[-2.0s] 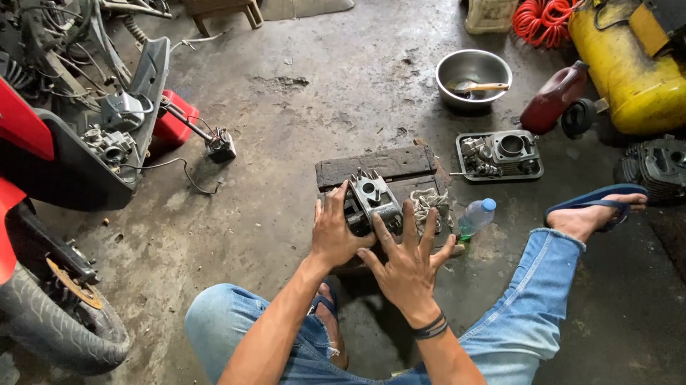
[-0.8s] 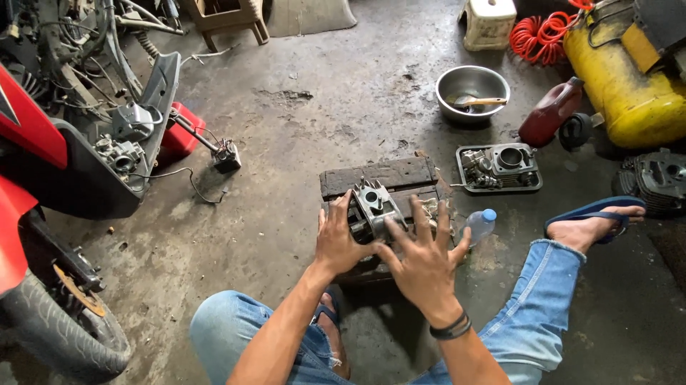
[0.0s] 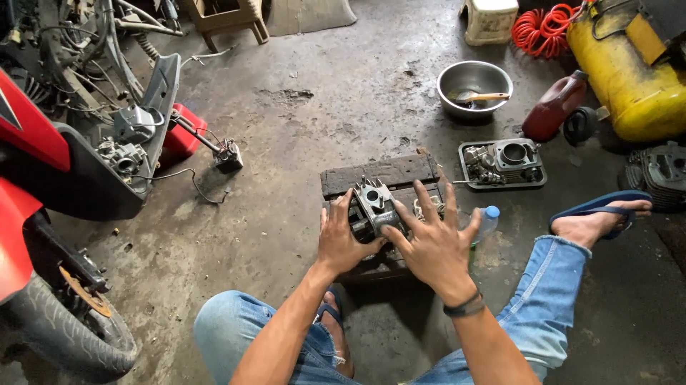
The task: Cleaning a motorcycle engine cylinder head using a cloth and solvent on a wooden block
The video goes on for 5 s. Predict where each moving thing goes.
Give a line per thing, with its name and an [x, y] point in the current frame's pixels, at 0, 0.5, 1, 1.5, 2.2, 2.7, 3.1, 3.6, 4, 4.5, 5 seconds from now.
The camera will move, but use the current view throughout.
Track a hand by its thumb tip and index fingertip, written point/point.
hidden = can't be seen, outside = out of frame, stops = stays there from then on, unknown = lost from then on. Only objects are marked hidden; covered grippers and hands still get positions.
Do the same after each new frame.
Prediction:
right hand: [383, 227]/[396, 209] [388, 236]/[400, 216] [385, 240]/[399, 217] [387, 227]/[396, 210] [386, 230]/[396, 211] [386, 241]/[399, 218] [389, 241]/[400, 216] [392, 254]/[405, 221] [396, 244]/[407, 219] [398, 251]/[409, 223] [381, 241]/[397, 215]

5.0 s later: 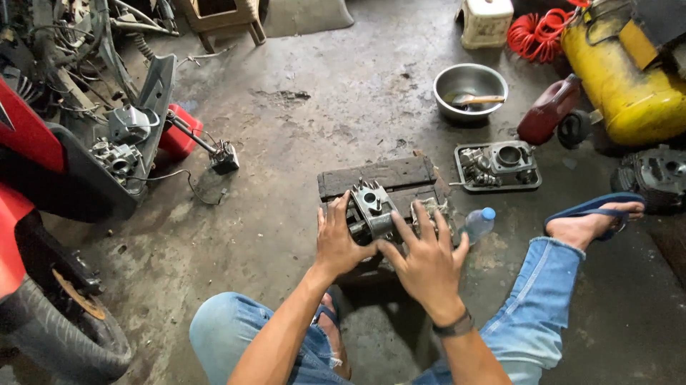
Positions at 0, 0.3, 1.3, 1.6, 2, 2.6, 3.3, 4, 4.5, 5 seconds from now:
left hand: [382, 247]/[349, 190] [380, 244]/[348, 189] [383, 243]/[351, 192] [383, 242]/[349, 192] [377, 245]/[349, 192] [375, 244]/[349, 188] [373, 243]/[352, 187] [374, 243]/[350, 187] [374, 242]/[349, 188] [368, 241]/[349, 192]
right hand: [376, 243]/[392, 217] [381, 252]/[395, 224] [371, 239]/[392, 208] [367, 258]/[384, 222] [361, 251]/[375, 221] [364, 250]/[374, 227] [365, 247]/[375, 223] [364, 248]/[371, 218] [363, 256]/[374, 222] [356, 241]/[369, 208]

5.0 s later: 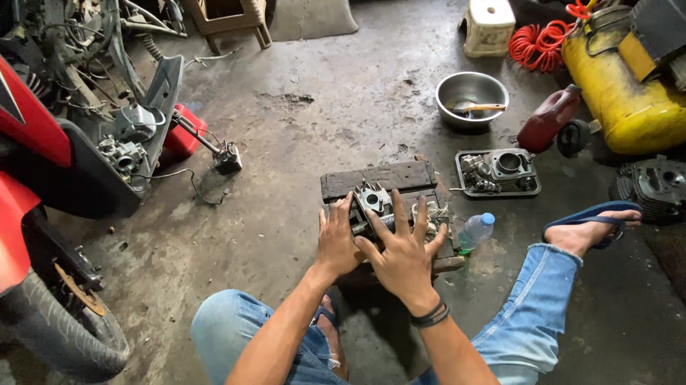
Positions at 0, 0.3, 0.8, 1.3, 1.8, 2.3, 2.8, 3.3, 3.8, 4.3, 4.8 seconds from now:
left hand: [367, 244]/[351, 195] [371, 244]/[350, 195] [362, 242]/[351, 194] [371, 248]/[350, 191] [368, 243]/[350, 191] [363, 246]/[350, 191] [377, 247]/[350, 195] [384, 247]/[352, 191] [385, 244]/[351, 192] [384, 243]/[351, 194] [379, 247]/[352, 191]
right hand: [357, 243]/[370, 211] [357, 247]/[371, 216] [358, 243]/[368, 213] [363, 258]/[370, 230] [365, 242]/[371, 222] [362, 244]/[371, 222] [365, 266]/[380, 227] [383, 243]/[396, 222] [375, 252]/[392, 220] [374, 258]/[388, 224] [375, 227]/[394, 208]

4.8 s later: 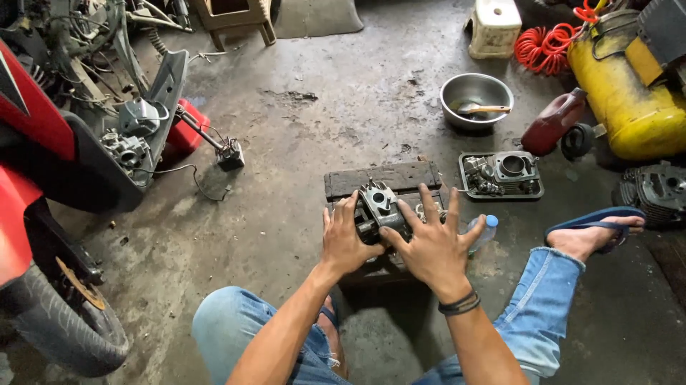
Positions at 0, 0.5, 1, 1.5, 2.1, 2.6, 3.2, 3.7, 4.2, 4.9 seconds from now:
dirty gray-white cloth: [432, 214] [432, 214] [432, 214] [432, 214] [432, 214] [432, 214] [438, 223] [457, 277] [442, 289] [425, 272]
left hand: [383, 247]/[357, 191] [382, 246]/[356, 192] [385, 246]/[356, 191] [383, 246]/[355, 192] [386, 248]/[356, 193] [386, 247]/[354, 197] [390, 254]/[355, 205] [444, 302]/[440, 260] [429, 295]/[431, 284] [415, 280]/[413, 279]
right hand: [380, 227]/[399, 209] [379, 224]/[396, 204] [380, 228]/[395, 205] [385, 233]/[398, 209] [388, 247]/[402, 223] [384, 245]/[401, 214] [440, 248]/[445, 212] [485, 281]/[467, 243] [482, 295]/[437, 235] [455, 305]/[445, 239]

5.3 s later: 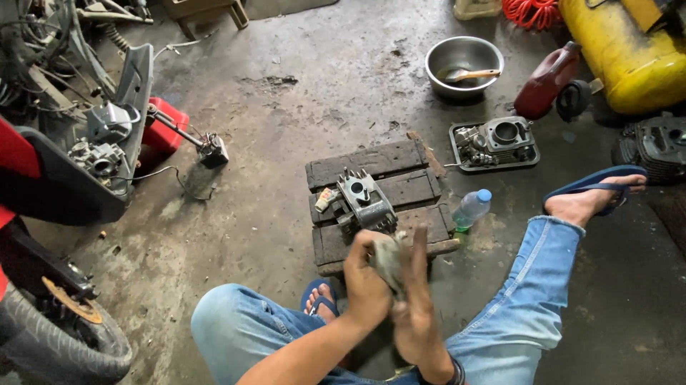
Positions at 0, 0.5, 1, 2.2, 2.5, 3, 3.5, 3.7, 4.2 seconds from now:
dirty gray-white cloth: [389, 262] [386, 265] [389, 279] [387, 312] [379, 306] [368, 302] [397, 274] [366, 249] [403, 255]
left hand: [395, 256]/[389, 248] [386, 257]/[398, 248] [408, 285]/[403, 266] [400, 304]/[401, 288] [392, 303]/[392, 284] [381, 310]/[385, 277] [384, 269]/[383, 268] [361, 241]/[367, 251] [390, 263]/[397, 243]
right hand: [403, 302]/[400, 246] [370, 303]/[385, 237] [371, 317]/[381, 255] [395, 318]/[402, 292] [392, 341]/[404, 353] [406, 305]/[414, 303] [407, 269]/[392, 251] [431, 252]/[392, 245] [401, 258]/[379, 223]

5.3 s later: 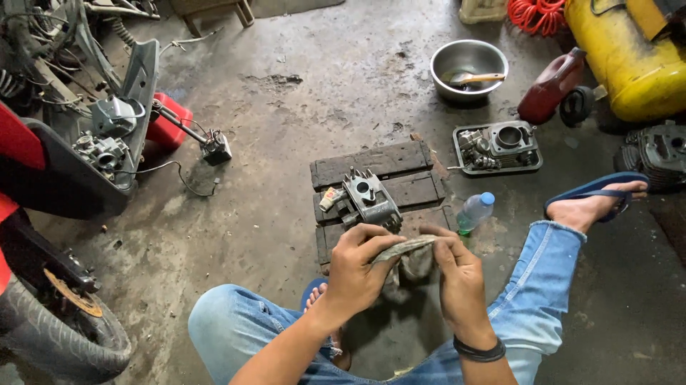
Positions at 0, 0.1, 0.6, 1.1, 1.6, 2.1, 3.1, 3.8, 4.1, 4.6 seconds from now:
dirty gray-white cloth: [408, 255] [411, 259] [409, 288] [424, 278] [421, 211] [388, 191] [394, 206] [389, 195] [388, 189] [389, 196]
left hand: [398, 255]/[404, 238] [390, 248]/[390, 238] [390, 245]/[392, 243] [413, 279]/[411, 272] [386, 227]/[331, 165] [374, 227]/[348, 170] [378, 227]/[346, 170] [379, 224]/[348, 169] stops
right hand: [440, 243]/[423, 242] [441, 243]/[429, 251] [443, 314]/[404, 287] [417, 287]/[412, 278] [392, 234]/[412, 220] [369, 204]/[392, 194] [372, 231]/[394, 198] [370, 214]/[395, 197] [367, 205]/[397, 198] [362, 213]/[392, 193]

